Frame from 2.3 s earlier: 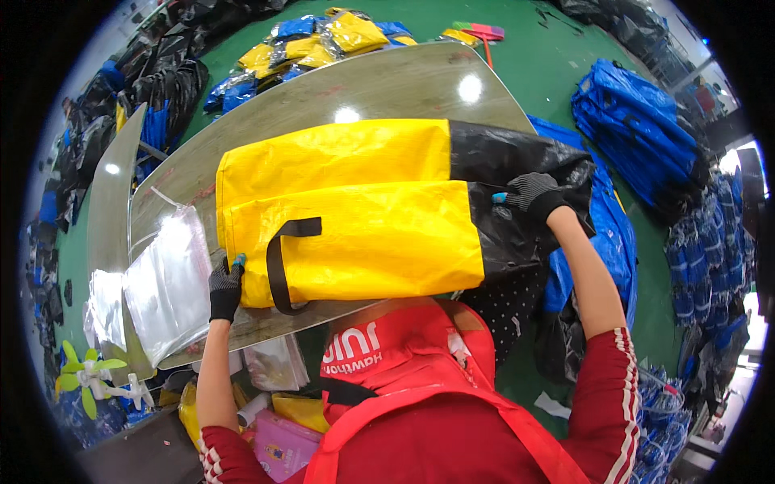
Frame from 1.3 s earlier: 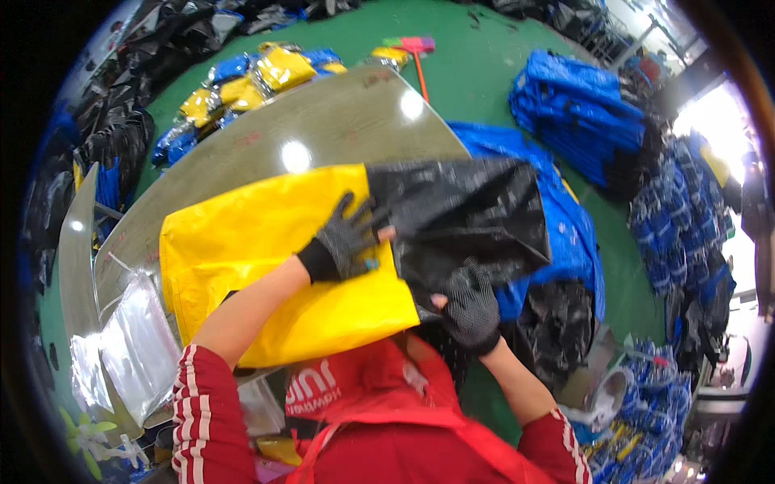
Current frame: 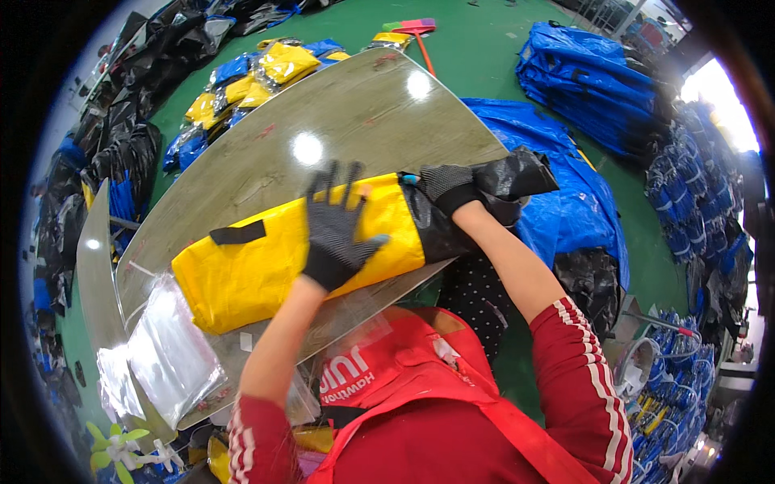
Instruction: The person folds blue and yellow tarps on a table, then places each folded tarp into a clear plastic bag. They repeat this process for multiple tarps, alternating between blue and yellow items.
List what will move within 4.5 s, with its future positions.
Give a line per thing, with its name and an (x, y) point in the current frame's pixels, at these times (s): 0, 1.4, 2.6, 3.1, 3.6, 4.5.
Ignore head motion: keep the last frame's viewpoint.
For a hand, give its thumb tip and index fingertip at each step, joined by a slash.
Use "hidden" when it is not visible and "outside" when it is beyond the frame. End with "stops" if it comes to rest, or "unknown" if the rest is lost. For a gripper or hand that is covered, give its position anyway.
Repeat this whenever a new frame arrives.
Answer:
yellow and black tarp: (357, 236) (317, 265) (366, 230) (362, 232) (437, 168) (440, 265)
clear plastic bag: (297, 351) (297, 351) (297, 351) (297, 351) (297, 351) (266, 272)
left hand: (375, 238)/(358, 196) (359, 257)/(349, 220) (335, 196)/(340, 177) (387, 219)/(389, 191) (401, 248)/(360, 203) (337, 287)/(322, 272)
right hand: (414, 175)/(422, 170) (358, 243)/(364, 202) (322, 303)/(316, 282) (372, 273)/(386, 218) (457, 241)/(458, 208) (486, 251)/(472, 232)

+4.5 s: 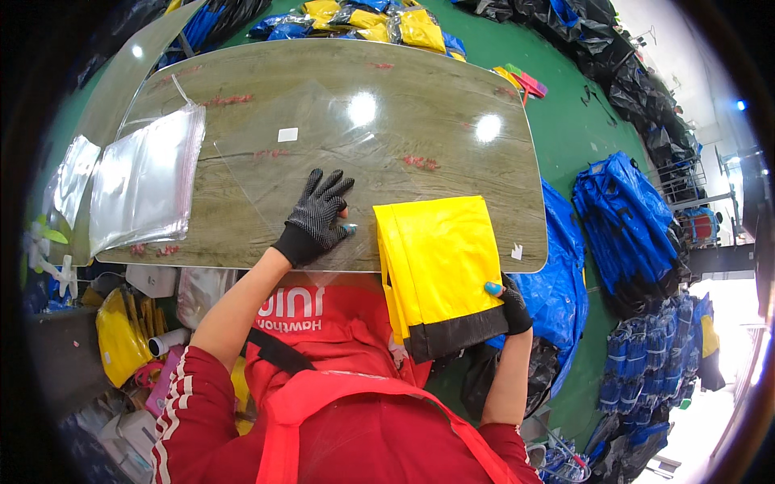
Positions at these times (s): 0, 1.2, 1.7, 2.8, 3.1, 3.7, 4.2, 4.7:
yellow and black tarp: (441, 272) (337, 288) (336, 299) (351, 307) (352, 310) (357, 311) (357, 241) (375, 272)
clear plastic bag: (303, 169) (361, 166) (353, 202) (366, 259) (365, 271) (364, 292) (364, 230) (381, 276)
left hand: (347, 228)/(344, 208) (306, 236)/(308, 212) (307, 237)/(310, 225) (299, 292)/(305, 267) (320, 322)/(327, 286) (320, 331)/(327, 297) (324, 311)/(328, 288) (320, 188)/(327, 166)
right hand: (487, 285)/(482, 264) (393, 259)/(396, 266) (417, 282)/(418, 274) (381, 368)/(377, 336) (393, 329)/(396, 305) (392, 333)/(399, 306) (419, 308)/(413, 277) (458, 230)/(461, 206)

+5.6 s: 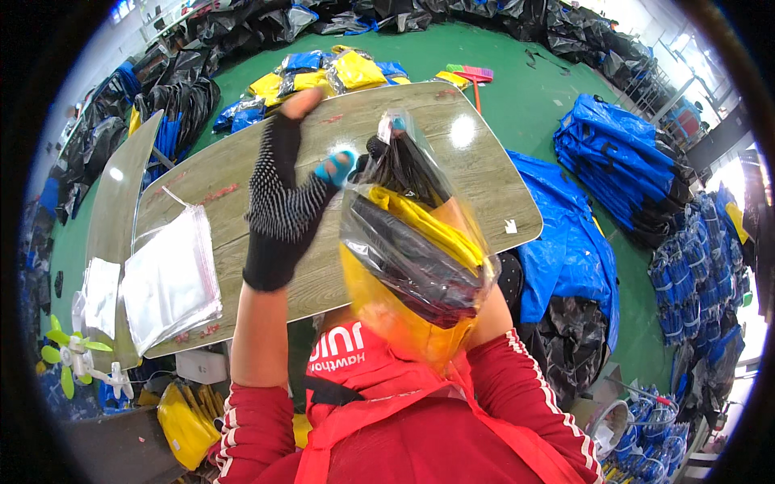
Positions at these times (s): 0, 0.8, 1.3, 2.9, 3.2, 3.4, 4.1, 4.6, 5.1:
yellow and black tarp: (409, 269) (378, 305) (377, 298) (326, 97) (383, 56) hidden hidden hidden hidden
clear plastic bag: (409, 242) (377, 277) (371, 280) (317, 88) (384, 52) hidden hidden hidden hidden
blue and black tarp: (569, 260) (569, 260) (569, 260) (578, 257) (645, 214) (578, 163) (369, 250) (385, 261) (372, 219)
left hand: (366, 170)/(349, 110) (321, 213)/(334, 215) (327, 218)/(336, 208) (242, 126)/(247, 116) (350, 154)/(373, 151) (290, 176)/(307, 167) (215, 303)/(225, 294) (184, 316)/(194, 310) (434, 373)/(455, 348)
right hand: (398, 118)/(383, 130) (422, 201)/(420, 201) (348, 199)/(353, 194) (549, 254)/(562, 260) (547, 233)/(544, 216) (469, 346)/(441, 333) (499, 200)/(511, 179) (548, 191)/(548, 178) (401, 71)/(411, 72)

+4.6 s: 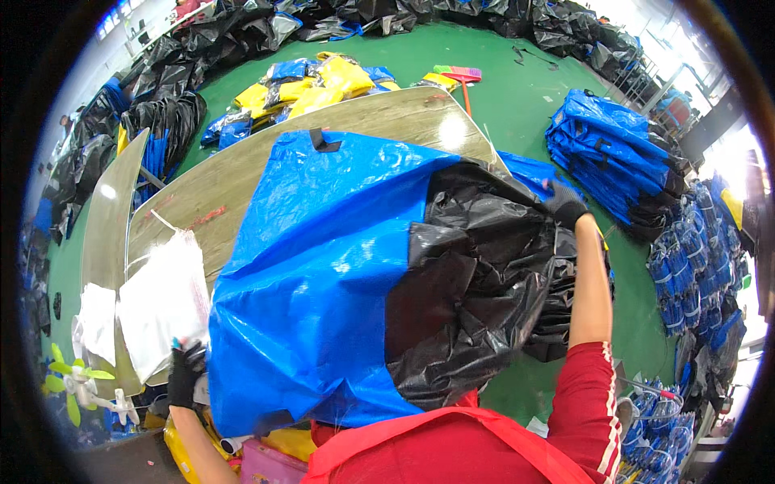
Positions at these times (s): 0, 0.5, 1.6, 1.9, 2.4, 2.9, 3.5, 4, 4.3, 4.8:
blue and black tarp: (381, 278) (364, 243) (376, 254) (385, 237) (386, 265) (346, 298) (373, 267) (366, 243) (364, 222) (377, 266)
left hand: (183, 344)/(192, 336) (437, 389)/(457, 363) (330, 240)/(322, 203) (387, 263)/(387, 226) (421, 276)/(420, 236) (215, 411)/(210, 412) (390, 310)/(397, 296) (219, 202)/(222, 206) (329, 232)/(316, 193) (342, 256)/(343, 234)
right hand: (545, 196)/(545, 182) (388, 80)/(399, 80) (490, 168)/(501, 146) (507, 143)/(532, 121) (471, 231)/(475, 186) (442, 218)/(440, 182) (438, 219)/(439, 182) (443, 194)/(447, 170) (425, 139)/(421, 120) (452, 245)/(441, 238)

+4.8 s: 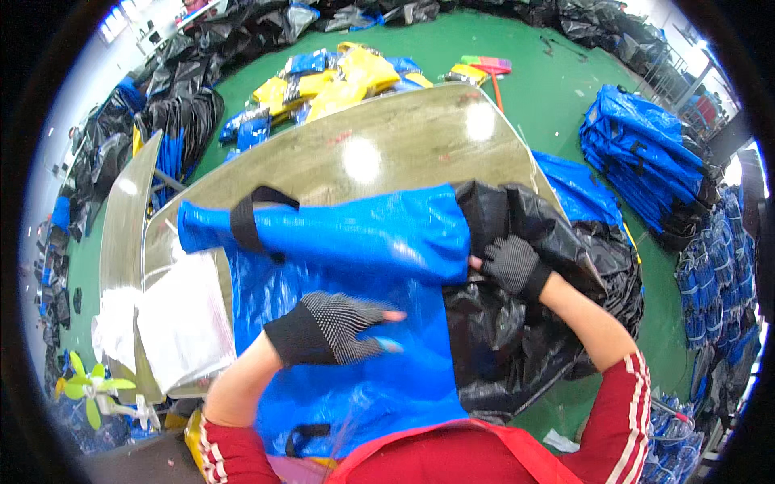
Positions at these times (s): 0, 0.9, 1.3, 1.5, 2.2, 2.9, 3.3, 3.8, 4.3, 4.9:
blue and black tarp: (406, 302) (419, 305) (410, 294) (415, 287) (383, 281) (407, 285) (411, 275) (414, 279) (388, 274) (412, 274)
left hand: (367, 291)/(369, 264) (384, 278)/(388, 241) (395, 262)/(401, 234) (433, 277)/(439, 242) (243, 401)/(233, 360) (404, 316)/(409, 278) (430, 286)/(445, 256) (388, 327)/(413, 295) (226, 325)/(222, 302) (455, 278)/(439, 225)
right hand: (487, 269)/(475, 260) (535, 206)/(546, 191) (510, 227)/(506, 187) (532, 377)/(516, 337) (501, 257)/(505, 250) (502, 261)/(506, 241) (506, 317)/(494, 298) (474, 230)/(479, 219) (482, 216)/(503, 209) (485, 214)/(496, 206)

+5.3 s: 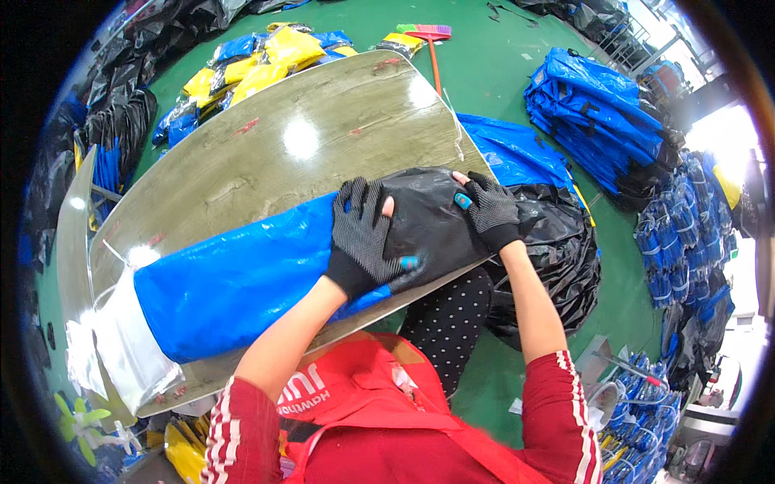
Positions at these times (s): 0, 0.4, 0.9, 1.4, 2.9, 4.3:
blue and black tarp: (339, 254) (345, 245) (277, 298) (291, 315) (361, 265) (325, 267)
left hand: (410, 262)/(390, 202) (422, 252)/(407, 202) (213, 313)/(188, 285) (222, 384)/(213, 380) (381, 210)/(397, 193) (154, 314)/(150, 312)
right hand: (461, 196)/(465, 172) (466, 232)/(484, 210) (297, 301)/(300, 255) (280, 307)/(264, 270) (400, 309)/(397, 270) (366, 270)/(367, 244)

